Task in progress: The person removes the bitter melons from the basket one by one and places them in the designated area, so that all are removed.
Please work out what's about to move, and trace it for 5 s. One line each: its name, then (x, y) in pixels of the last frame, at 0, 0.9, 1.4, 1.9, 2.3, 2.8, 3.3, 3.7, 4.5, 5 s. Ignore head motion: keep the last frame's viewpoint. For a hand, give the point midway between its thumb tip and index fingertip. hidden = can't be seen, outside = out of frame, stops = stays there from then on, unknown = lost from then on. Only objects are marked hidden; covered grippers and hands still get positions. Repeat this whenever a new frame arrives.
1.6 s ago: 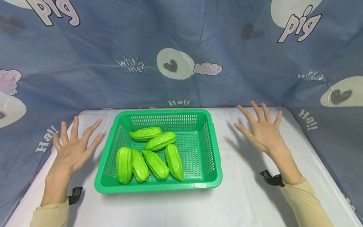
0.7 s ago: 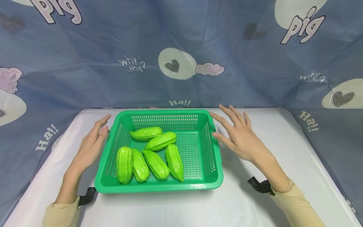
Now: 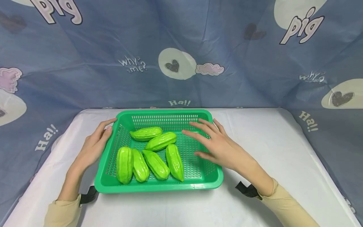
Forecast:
green bitter melon: (175, 162) (175, 162) (175, 162) (176, 162) (178, 163) (177, 162) (178, 161) (176, 154) (180, 150) (188, 136)
right hand: (185, 143) (172, 160) (170, 162) (174, 161) (174, 161) (174, 161) (175, 160) (169, 156) (173, 151) (181, 138)

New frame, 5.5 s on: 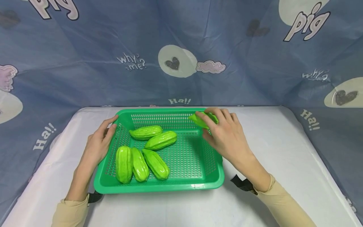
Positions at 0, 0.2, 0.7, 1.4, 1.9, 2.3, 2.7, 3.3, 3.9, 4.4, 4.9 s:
green bitter melon: (204, 120) (208, 118) (224, 114) (226, 114) (227, 115) stops
right hand: (197, 122) (201, 120) (216, 113) (218, 111) (220, 111) (221, 109) (222, 109) (221, 109) (215, 107) (191, 118) (172, 131)

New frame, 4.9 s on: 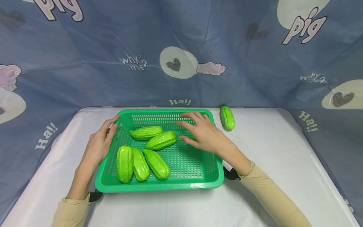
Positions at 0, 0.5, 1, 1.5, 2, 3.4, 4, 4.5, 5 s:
green bitter melon: (162, 141) (162, 141) (161, 141) (165, 143) (172, 142) (181, 139) (191, 127) (194, 119) (204, 112)
right hand: (173, 131) (164, 143) (162, 146) (166, 147) (167, 147) (172, 142) (180, 129) (187, 120) (198, 114)

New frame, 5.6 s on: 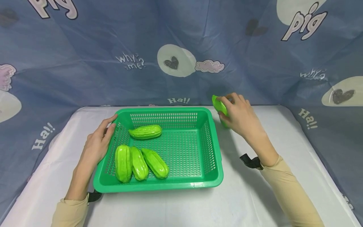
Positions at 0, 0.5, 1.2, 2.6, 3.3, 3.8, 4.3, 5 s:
green bitter melon: (222, 105) (234, 106) (239, 113) (238, 117) stops
right hand: (215, 106) (227, 105) (232, 109) (230, 109) (224, 108) (204, 114) (185, 129) (166, 148)

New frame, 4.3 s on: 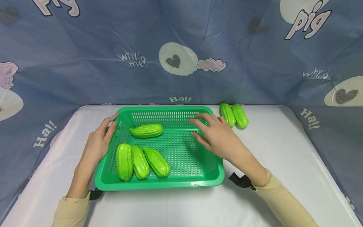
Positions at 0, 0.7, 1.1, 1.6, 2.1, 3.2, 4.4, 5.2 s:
green bitter melon: (157, 161) (157, 161) (157, 161) (157, 161) (157, 162) (161, 160) (171, 159) (173, 157)
right hand: (186, 128) (167, 147) (165, 153) (160, 161) (154, 164) (157, 170) (164, 165) (165, 163)

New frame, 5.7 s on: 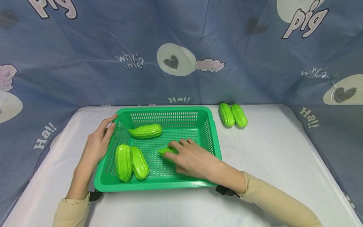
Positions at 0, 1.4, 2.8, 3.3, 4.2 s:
green bitter melon: (174, 155) (196, 131) (229, 112) (240, 110) (252, 111)
right hand: (167, 161) (188, 134) (219, 116) (230, 112) (244, 109)

